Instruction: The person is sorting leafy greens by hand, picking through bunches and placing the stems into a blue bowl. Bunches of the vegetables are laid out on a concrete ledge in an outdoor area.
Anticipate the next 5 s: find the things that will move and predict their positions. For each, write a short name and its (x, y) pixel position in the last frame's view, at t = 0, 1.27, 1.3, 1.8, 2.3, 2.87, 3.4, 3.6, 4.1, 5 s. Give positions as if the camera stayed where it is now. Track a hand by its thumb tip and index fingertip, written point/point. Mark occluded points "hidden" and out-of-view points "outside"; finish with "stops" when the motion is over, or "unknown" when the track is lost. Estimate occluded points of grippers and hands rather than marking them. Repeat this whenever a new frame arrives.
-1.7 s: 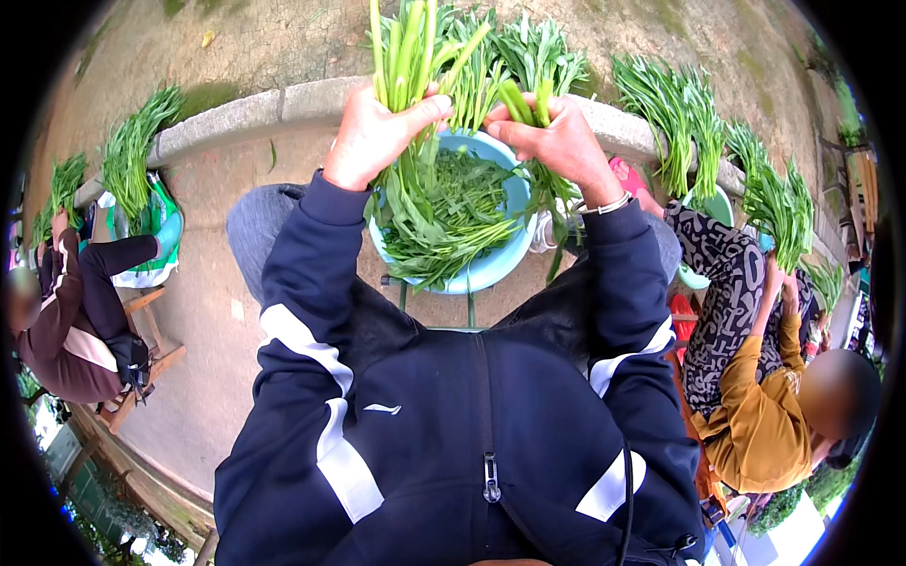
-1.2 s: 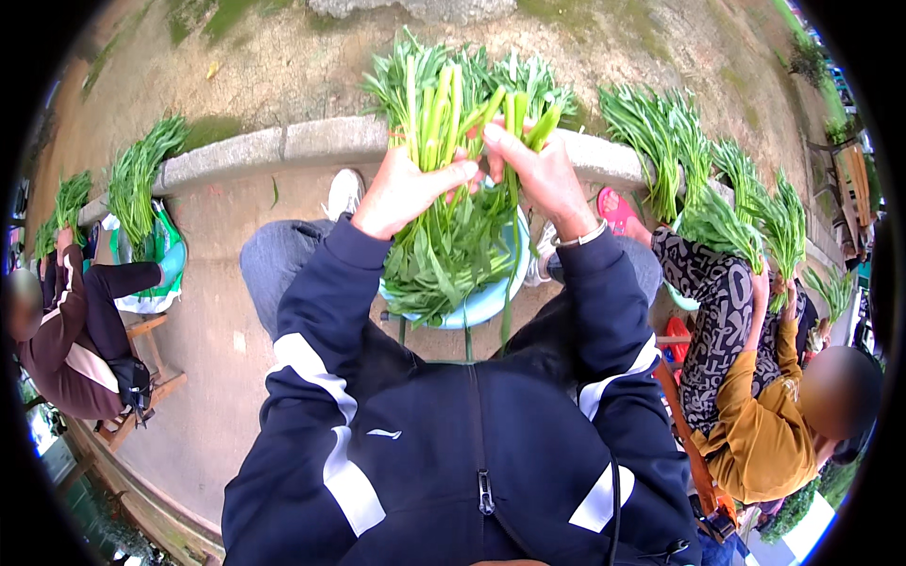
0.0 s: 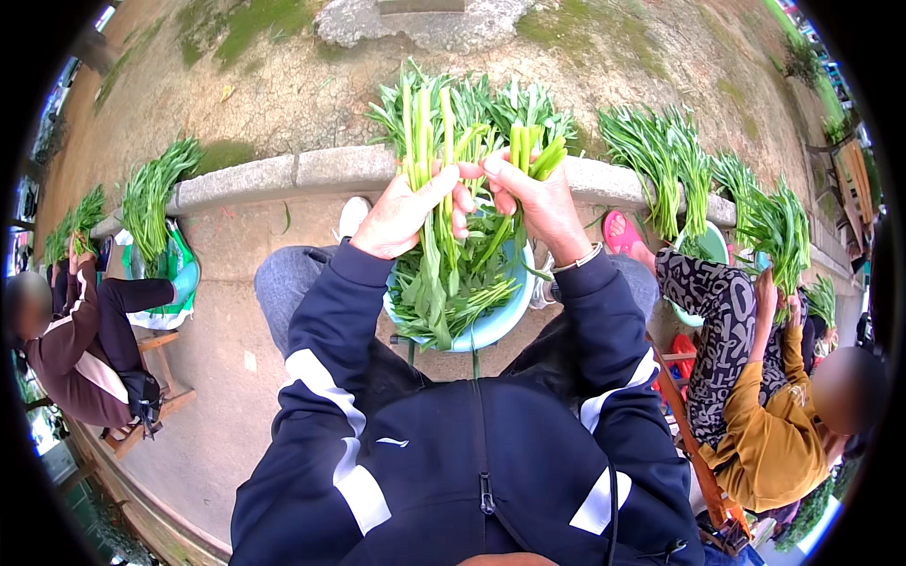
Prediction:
bunch of leafy green stems: (432, 212) (423, 221) (422, 221) (404, 227) (408, 230) stops
bunch of leafy green stems: (517, 209) (531, 200) (534, 199) (562, 207) (530, 208) (537, 202) (531, 200) (528, 200) (545, 185) (514, 210)
left hand: (450, 169)/(477, 174) (437, 167)/(462, 167) (435, 166)/(460, 166) (424, 166)/(449, 163) (439, 185)/(461, 179) (448, 186)/(457, 165) (454, 190)/(467, 187) (454, 188)/(466, 187) (446, 184)/(460, 181) (433, 173)/(457, 164)
right hand: (491, 163)/(490, 165) (547, 132)/(528, 134) (552, 131)/(532, 133) (548, 150)/(548, 149) (512, 158)/(496, 139) (509, 166)/(507, 159) (512, 159)/(509, 154) (510, 154)/(507, 151) (546, 126)/(541, 123) (488, 160)/(478, 155)

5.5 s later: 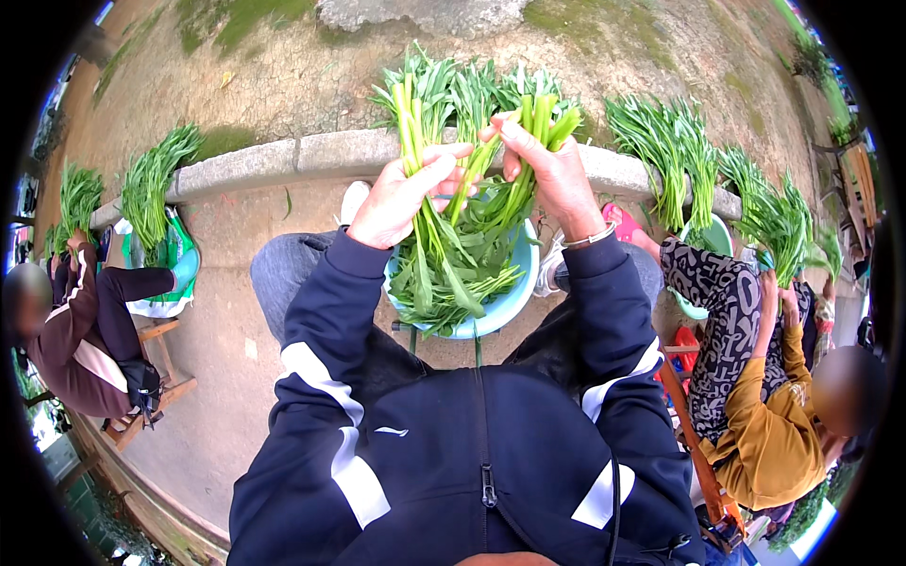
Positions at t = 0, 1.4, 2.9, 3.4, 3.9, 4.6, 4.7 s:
bunch of leafy green stems: (423, 207) (425, 192) (403, 199) (414, 188) (417, 193) (435, 210) (442, 213)
bunch of leafy green stems: (521, 187) (539, 189) (534, 206) (506, 203) (493, 220) (524, 200) (519, 202)
left hand: (448, 158)/(468, 149) (466, 156)/(473, 149) (429, 140)/(438, 134) (459, 162)/(457, 161) (466, 163)/(466, 161) (437, 133)/(472, 165) (449, 135)/(479, 170)
right hand: (507, 127)/(495, 120) (511, 138)/(503, 133) (487, 178)/(492, 175) (476, 161)/(469, 155) (458, 192)/(454, 182) (527, 134)/(523, 136) (515, 136)/(512, 138)

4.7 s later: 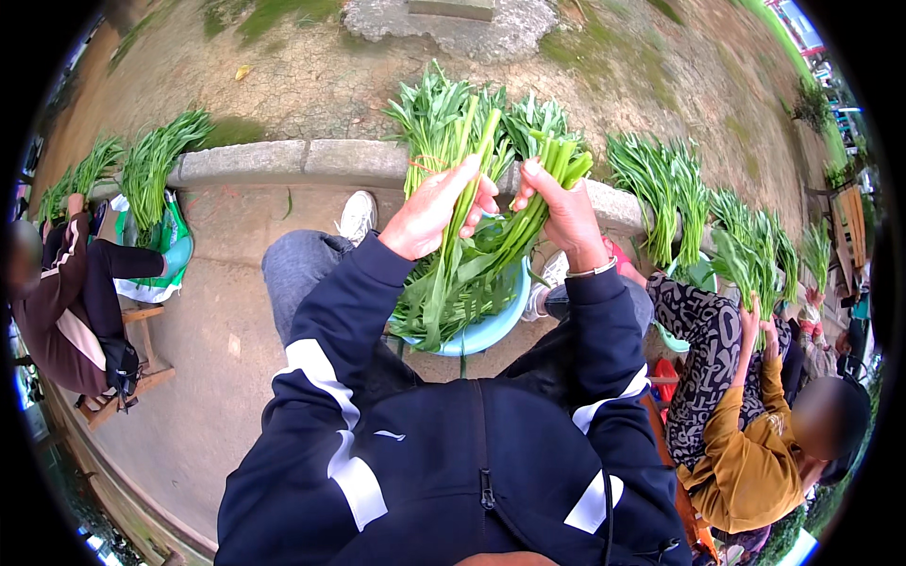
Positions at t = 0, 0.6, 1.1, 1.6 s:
bunch of leafy green stems: (453, 229) (453, 223) (402, 206) (436, 212)
left hand: (468, 157)/(491, 193) (474, 170)/(495, 189) (419, 146)/(447, 162) (437, 152)/(480, 167)
right hand: (529, 165)/(525, 167) (514, 166)/(511, 165) (558, 158)/(555, 154) (536, 159)/(530, 150)

